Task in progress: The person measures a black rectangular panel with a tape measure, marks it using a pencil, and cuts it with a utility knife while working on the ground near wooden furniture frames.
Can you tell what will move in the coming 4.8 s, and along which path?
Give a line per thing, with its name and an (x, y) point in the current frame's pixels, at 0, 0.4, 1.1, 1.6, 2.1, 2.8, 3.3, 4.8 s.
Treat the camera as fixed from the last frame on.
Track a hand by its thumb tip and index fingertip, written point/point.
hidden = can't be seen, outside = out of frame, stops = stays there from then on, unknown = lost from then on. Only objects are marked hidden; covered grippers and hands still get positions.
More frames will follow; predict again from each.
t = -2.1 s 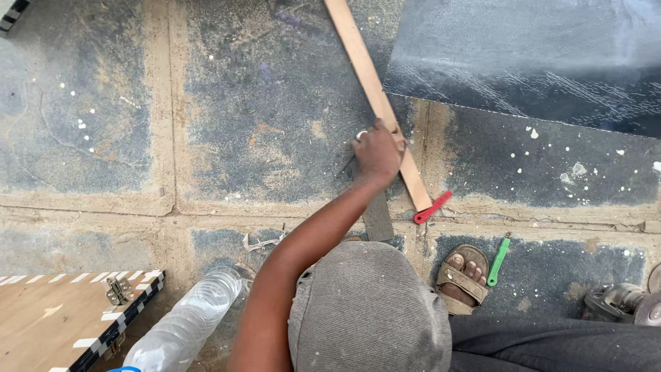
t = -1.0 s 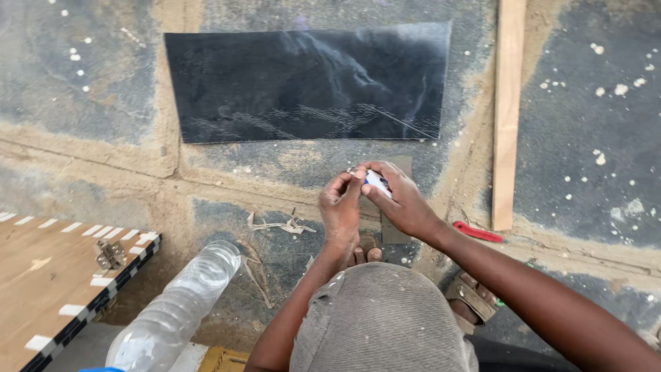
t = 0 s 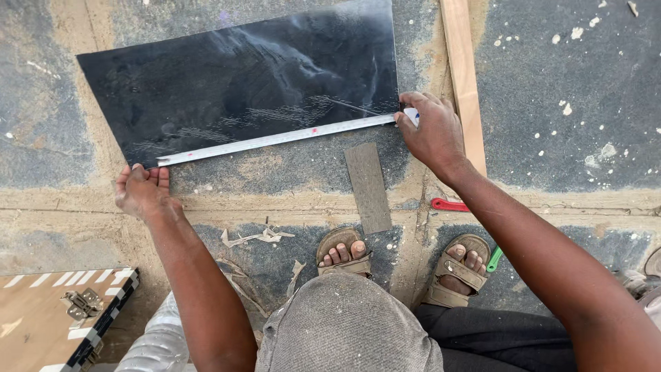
black rectangular laminate panel: (253, 88) (249, 88) (244, 75) (91, 15) (232, 143) (243, 124) stops
blue and white tape measure: (411, 118) (422, 108) (441, 99) (456, 84) (445, 97) (371, 174) (365, 170) (399, 165)
left hand: (140, 169)/(134, 166) (129, 176)/(121, 172) (321, 82)/outside outside (167, 188)/(169, 205) (172, 186)/(146, 200) (139, 190)/(134, 191) (394, 193)/(377, 145)
right hand: (398, 118)/(404, 95) (403, 111)/(397, 99) (428, 89)/(420, 89) (444, 63)/(435, 62) (445, 66)/(437, 72) (372, 152)/(377, 146) (372, 147)/(377, 141) (438, 151)/(452, 147)

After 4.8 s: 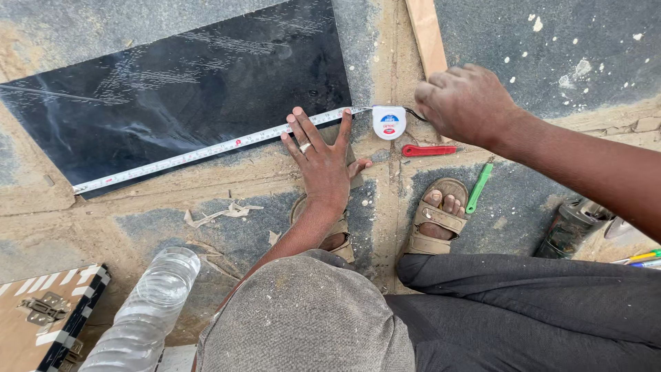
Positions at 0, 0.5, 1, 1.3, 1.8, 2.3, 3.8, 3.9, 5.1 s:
blue and white tape measure: (388, 122) (388, 122) (388, 122) (388, 122) (388, 122) (388, 122) (388, 122) (388, 122) (347, 101)
red utility knife: (429, 151) (422, 154) (421, 152) (403, 96) (367, 83) (346, 100) hidden hidden (446, 89)
left hand: (374, 162)/(349, 111) (373, 166)/(350, 109) (377, 162)/(348, 109) (378, 164)/(349, 107) (377, 169)/(351, 105) (377, 170)/(352, 106) (373, 169)/(352, 107) (373, 169)/(351, 107) (344, 120)/(313, 84)
right hand: (416, 110)/(431, 104) (436, 162)/(439, 146) (424, 161)/(424, 149) (402, 113)/(408, 104) (366, 95)/(360, 72) (348, 100)/(350, 92) (345, 107)/(346, 100) (344, 106)/(346, 99) (365, 86)/(354, 83)

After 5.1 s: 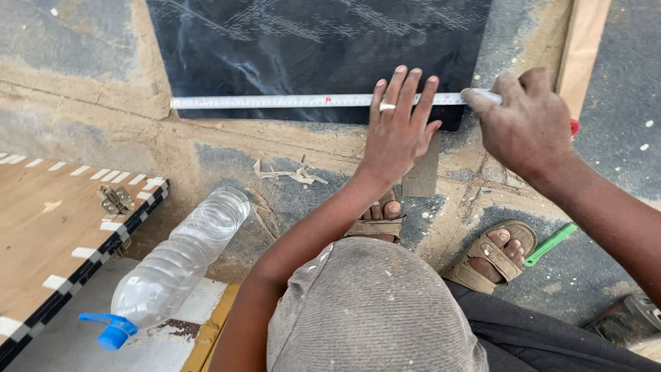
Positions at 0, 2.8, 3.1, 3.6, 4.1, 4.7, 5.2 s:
black rectangular laminate panel: (320, 50) (320, 50) (320, 50) (320, 50) (314, 66) (302, 74) (295, 78)
blue and white tape measure: (487, 99) hidden hidden (492, 33) (622, 78) (651, 68) (615, 86)
long wooden strip: (584, 46) (584, 46) (584, 46) (584, 46) (584, 46) (584, 46) (533, 59)
red utility knife: (571, 127) hidden hidden hidden (651, 67) (644, 132) (471, 132)
left hand: (441, 125)/(433, 79) (434, 67)/(477, 23) (433, 67)/(477, 22) (439, 79)/(448, 23) (434, 66)/outside (403, 77)/(380, 8) (389, 74)/(397, 6)

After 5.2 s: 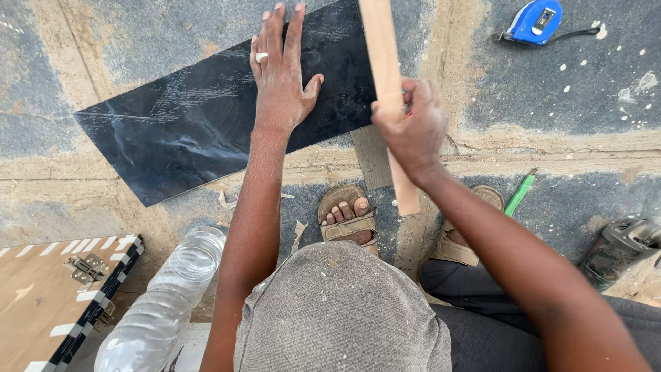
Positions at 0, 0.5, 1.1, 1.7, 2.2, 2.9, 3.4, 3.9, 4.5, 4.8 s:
long wooden strip: (384, 67) (335, 68) (353, 57) (363, 58) (371, 54) (366, 42) outside outside outside outside
red utility knife: (409, 110) (389, 135) (368, 163) (387, 164) (389, 163) (386, 162) (380, 148) (385, 69) (334, 36) (334, 32)
left hand: (320, 76)/(299, 15) (325, 61)/(308, 6) (350, 60)/(306, 9) (353, 61)/(308, 10) (351, 60)/(305, 8) (350, 103)/(318, 11) (345, 120)/(307, 11) (347, 125)/(307, 27) (346, 127)/(316, 31) (347, 127)/(316, 33)
right hand: (378, 104)/(403, 87) (339, 146)/(364, 111) (344, 156)/(364, 123) (348, 155)/(368, 122) (348, 154)/(368, 121) (346, 152)/(366, 120) (359, 132)/(377, 113) (382, 70)/(384, 64) (338, 56)/(351, 50) (335, 55)/(350, 44)

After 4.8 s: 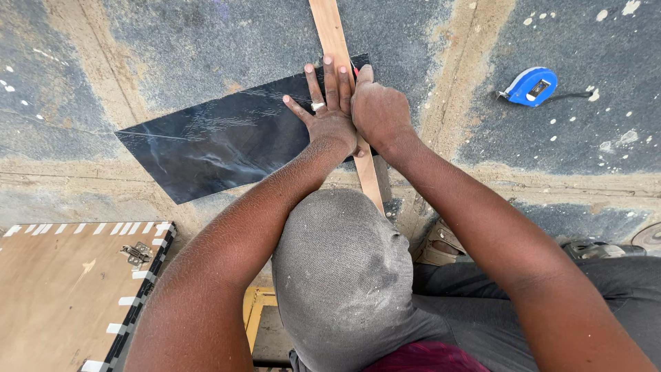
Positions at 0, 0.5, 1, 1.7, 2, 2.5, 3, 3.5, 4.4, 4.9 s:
black rectangular laminate panel: (248, 129) (248, 129) (248, 129) (248, 129) (248, 129) (248, 129) (248, 129) (248, 129) (234, 132) (251, 141)
long wooden strip: (340, 67) (339, 75) (339, 80) (346, 87) (345, 81) (343, 68) (340, 84) (337, 54) (349, 85) (428, 43)
red utility knife: (356, 72) (354, 72) (372, 151) (376, 127) (358, 69) (370, 141) (402, 155) (435, 169) stops
left hand: (363, 153)/(340, 68) (360, 152)/(338, 68) (357, 139)/(336, 63) (358, 141)/(339, 61) (361, 150)/(339, 61) (355, 135)/(335, 54) (356, 142)/(332, 61) (359, 118)/(339, 58) (341, 142)/(308, 56) (308, 126)/(271, 69)
right hand: (356, 93)/(370, 82) (353, 97)/(368, 87) (371, 165)/(381, 158) (372, 131)/(377, 131) (357, 82)/(369, 78) (369, 155)/(381, 147) (384, 153)/(409, 128) (356, 130)/(362, 124) (342, 146)/(371, 107) (449, 92)/(458, 56)

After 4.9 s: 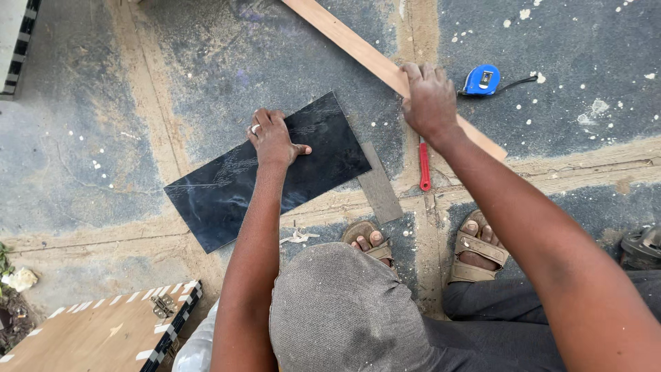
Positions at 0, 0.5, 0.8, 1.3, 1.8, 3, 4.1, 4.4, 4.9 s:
black rectangular laminate panel: (268, 172) (272, 163) (268, 163) (283, 177) (158, 160) (158, 160) (158, 160) (158, 160) hidden
blue and white tape measure: (481, 81) (481, 81) (481, 81) (479, 104) (617, 200) outside hidden hidden hidden
long wooden strip: (377, 64) (389, 42) stops
left hand: (311, 152)/(278, 114) (295, 130)/(272, 114) (275, 122)/(260, 110) (299, 131)/(279, 125) (593, 168)/(561, 148) unknown
right hand: (409, 100)/(405, 72) (437, 138)/(434, 135) (460, 112)/(445, 104) (483, 113)/(479, 90) (612, 215)/(649, 189) outside outside outside unknown

